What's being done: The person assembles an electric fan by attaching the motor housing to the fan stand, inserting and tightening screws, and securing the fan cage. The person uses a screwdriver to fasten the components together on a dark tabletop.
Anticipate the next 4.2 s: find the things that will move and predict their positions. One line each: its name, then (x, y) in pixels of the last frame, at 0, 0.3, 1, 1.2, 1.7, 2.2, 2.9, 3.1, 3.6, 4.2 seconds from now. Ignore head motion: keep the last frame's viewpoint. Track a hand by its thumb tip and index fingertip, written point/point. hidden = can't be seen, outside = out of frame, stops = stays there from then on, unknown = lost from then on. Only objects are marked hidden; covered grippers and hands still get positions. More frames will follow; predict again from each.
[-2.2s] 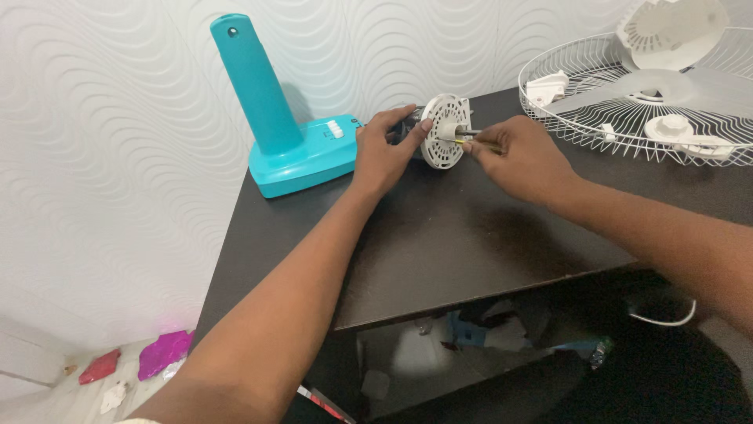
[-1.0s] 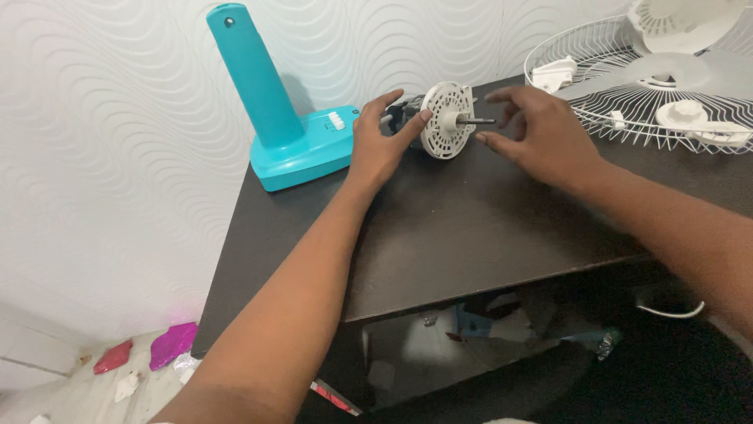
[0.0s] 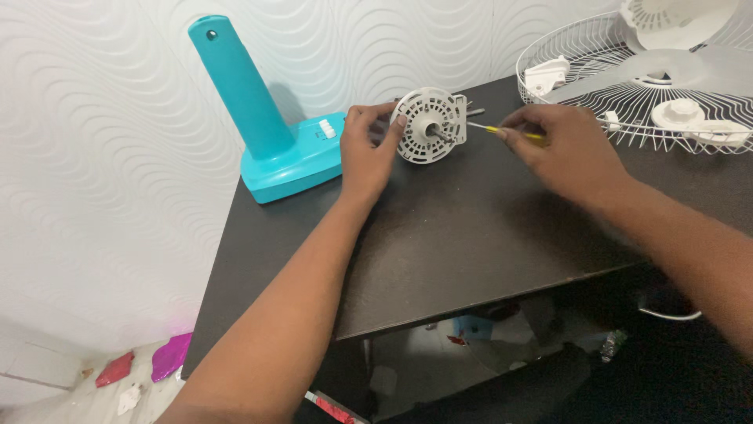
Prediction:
yellow screwdriver: (513, 133) (482, 108) (461, 112) (463, 113) (458, 114) (452, 109) (471, 114) (475, 127) (458, 137) (492, 150)
left hand: (403, 121)/(395, 109) (405, 118)/(395, 110) (407, 119)/(397, 112) (406, 119)/(396, 111) (405, 118)/(394, 111) (404, 118)/(393, 112) (404, 119)/(395, 111) (406, 118)/(398, 108) (407, 118)/(401, 111) (397, 106)/(384, 93)
right hand: (504, 135)/(507, 132) (467, 106)/(477, 104) (456, 105)/(469, 100) (464, 119)/(470, 101) (465, 115)/(474, 97) (471, 115)/(480, 91) (488, 101)/(489, 104) (491, 121)/(488, 112) (471, 125)/(477, 133) (497, 156)/(518, 132)

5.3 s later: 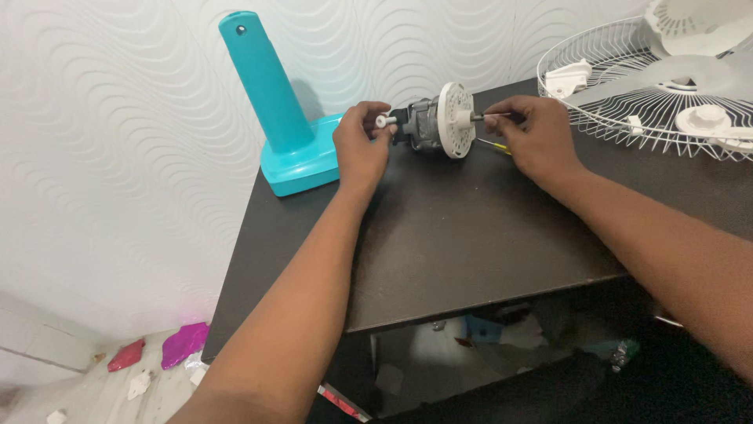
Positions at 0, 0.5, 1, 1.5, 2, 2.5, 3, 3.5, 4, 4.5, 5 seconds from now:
fan motor with white vented front plate: (438, 122) (456, 116) (460, 115) (462, 115) (449, 116) (450, 119) (411, 96) (414, 96) (410, 96) (411, 93) (389, 76)
white plastic motor housing: (700, 24) (700, 24) (700, 24) (700, 24) (700, 24) (700, 24) (700, 24) (700, 24) (700, 24) (723, 6) outside
left hand: (391, 126)/(386, 105) (405, 88)/(387, 74) (411, 99)/(397, 99) (456, 147)/(408, 103) (422, 115)/(389, 116) (429, 120)/(424, 118) (381, 104)/(394, 103) (385, 105)/(398, 104) (380, 103)/(389, 103) (382, 101)/(391, 103) (353, 86)/(375, 83)
right hand: (489, 120)/(487, 114) (533, 74)/(520, 102) (535, 63)/(518, 96) (530, 88)/(511, 111) (519, 87)/(498, 113) (520, 81)/(516, 134) (440, 123)/(473, 82) (431, 121)/(465, 80) (697, 13)/(698, 5) outside (557, 53)/outside

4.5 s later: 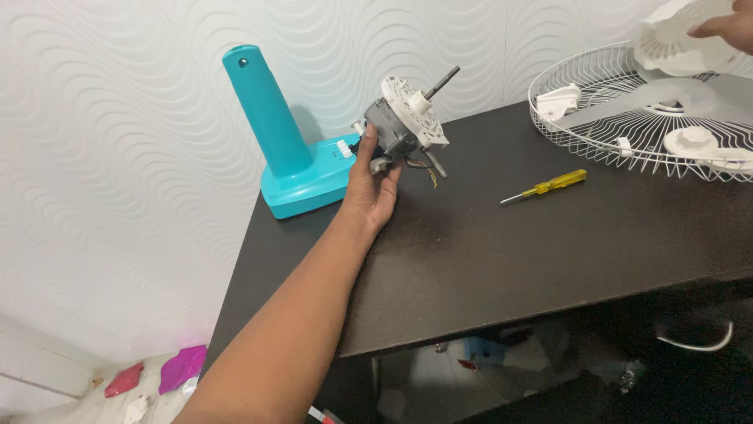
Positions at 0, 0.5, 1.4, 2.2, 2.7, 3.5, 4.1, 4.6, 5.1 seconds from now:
fan motor with white vented front plate: (400, 121) (378, 107) (405, 103) (541, 146) (537, 146) (545, 144) (547, 127) (507, 74) (487, 109)
white plastic motor housing: (691, 38) (539, 31) (474, 140) (486, 104) (442, 142) (420, 210) (387, 116) (414, 135) (434, 150)
left hand: (371, 130)/(382, 130) (343, 117)/(365, 113) (374, 113)/(389, 107) (451, 133)/(473, 71) (463, 87)/(476, 58) (392, 190)/(401, 158) (358, 130)/(343, 106) (397, 162)/(371, 121) (441, 194)/(391, 134)
right hand: (677, 24)/(711, 23) (535, 84)/(574, 5) (447, 129)/(463, 95) (569, 134)/(523, 139) (562, 134)/(518, 141) (572, 130)/(527, 135) (570, 110)/(529, 116) (516, 80)/(522, 45) (479, 140)/(503, 47)

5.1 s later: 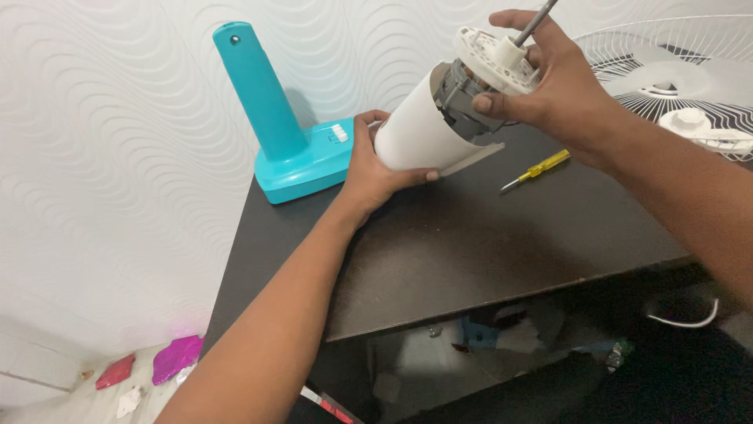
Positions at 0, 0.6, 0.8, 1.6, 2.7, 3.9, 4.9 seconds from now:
fan motor with white vented front plate: (482, 85) (448, 108) (451, 109) (490, 104) (516, 106) (522, 87) (495, 82)
white plastic motor housing: (429, 127) (435, 144) (435, 145) (448, 132) (469, 138) (473, 118) (469, 131)
left hand: (436, 174)/(386, 114) (446, 182)/(405, 122) (449, 181)/(404, 122) (453, 189)/(414, 115) (460, 191)/(442, 118) (476, 183)/(438, 98) (470, 185)/(441, 113)
right hand: (474, 116)/(499, 22) (442, 169)/(440, 77) (441, 159)/(445, 68) (467, 133)/(493, 73) (530, 28)/(491, 60) (570, 5)/(501, 44) (497, 6)/(471, 45)

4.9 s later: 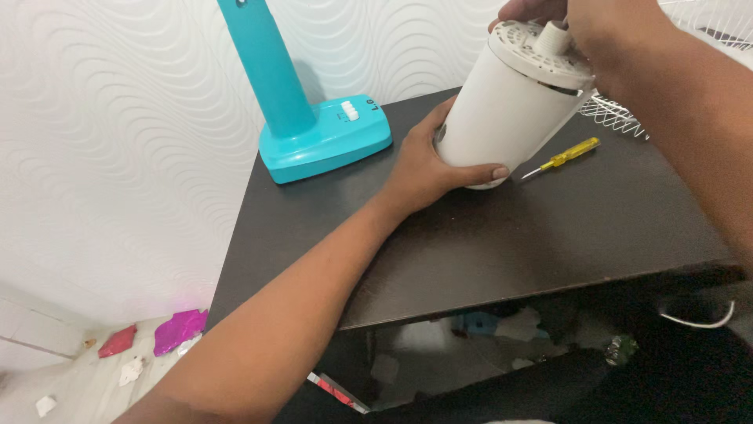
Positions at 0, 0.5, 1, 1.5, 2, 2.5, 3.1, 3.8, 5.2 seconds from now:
fan motor with white vented front plate: (539, 60) (534, 61) (534, 67) (499, 71) (496, 61) (548, 85) (543, 92) (536, 92) (414, 48)
white plastic motor housing: (511, 113) (507, 113) (508, 116) (491, 123) (486, 118) (494, 118) (486, 125) (476, 125) (425, 110)
left hand: (502, 172)/(474, 93) (503, 173)/(476, 89) (504, 178)/(480, 88) (501, 177)/(463, 91) (488, 168)/(447, 92) (481, 172)/(459, 105) (450, 103)/(455, 93) (438, 120)/(432, 99) (408, 119)/(415, 114)
right hand: outside/(515, 18) outside/(509, 23) outside/(510, 32) (461, 9)/(460, 38) (489, 99)/(492, 30) (546, 89)/(531, 77) (535, 100)/(540, 72) (529, 102)/(559, 60) (422, 114)/(445, 27)

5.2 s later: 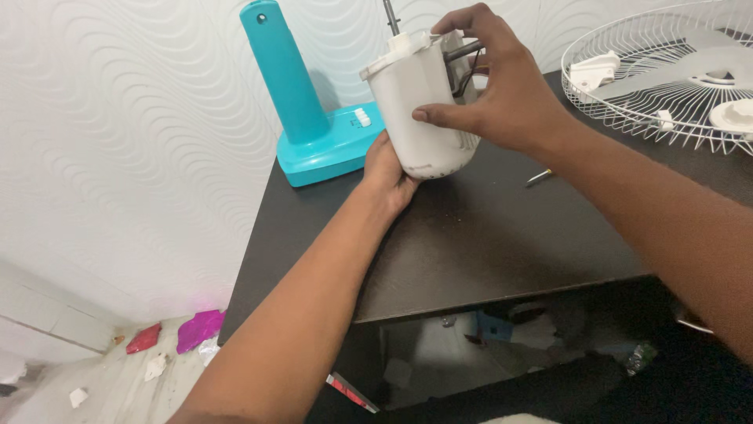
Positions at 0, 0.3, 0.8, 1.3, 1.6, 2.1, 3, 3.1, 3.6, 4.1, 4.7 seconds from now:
fan motor with white vented front plate: (411, 54) (422, 52) (437, 58) (433, 74) (432, 78) (433, 90) (431, 90) (431, 89) (426, 92) (421, 97) (407, 97)
white plastic motor housing: (424, 113) (435, 110) (445, 116) (444, 126) (439, 131) (431, 131) (433, 136) (434, 136) (430, 139) stops
left hand: (408, 122)/(416, 117) (413, 120)/(423, 120) (372, 90)/(379, 76) (422, 104)/(397, 62) (414, 93)/(381, 59) (381, 91)/(376, 58) (435, 112)/(390, 59) (443, 115)/(393, 56) (421, 122)/(389, 60) (418, 119)/(389, 63) (414, 121)/(386, 65)
right hand: (418, 118)/(437, 34) (427, 109)/(441, 34) (452, 116)/(469, 49) (449, 134)/(471, 62) (439, 145)/(501, 53) (431, 174)/(472, 65) (431, 161)/(475, 75) (431, 163)/(474, 77) (426, 153)/(443, 91) (449, 140)/(434, 85) (410, 130)/(406, 104)

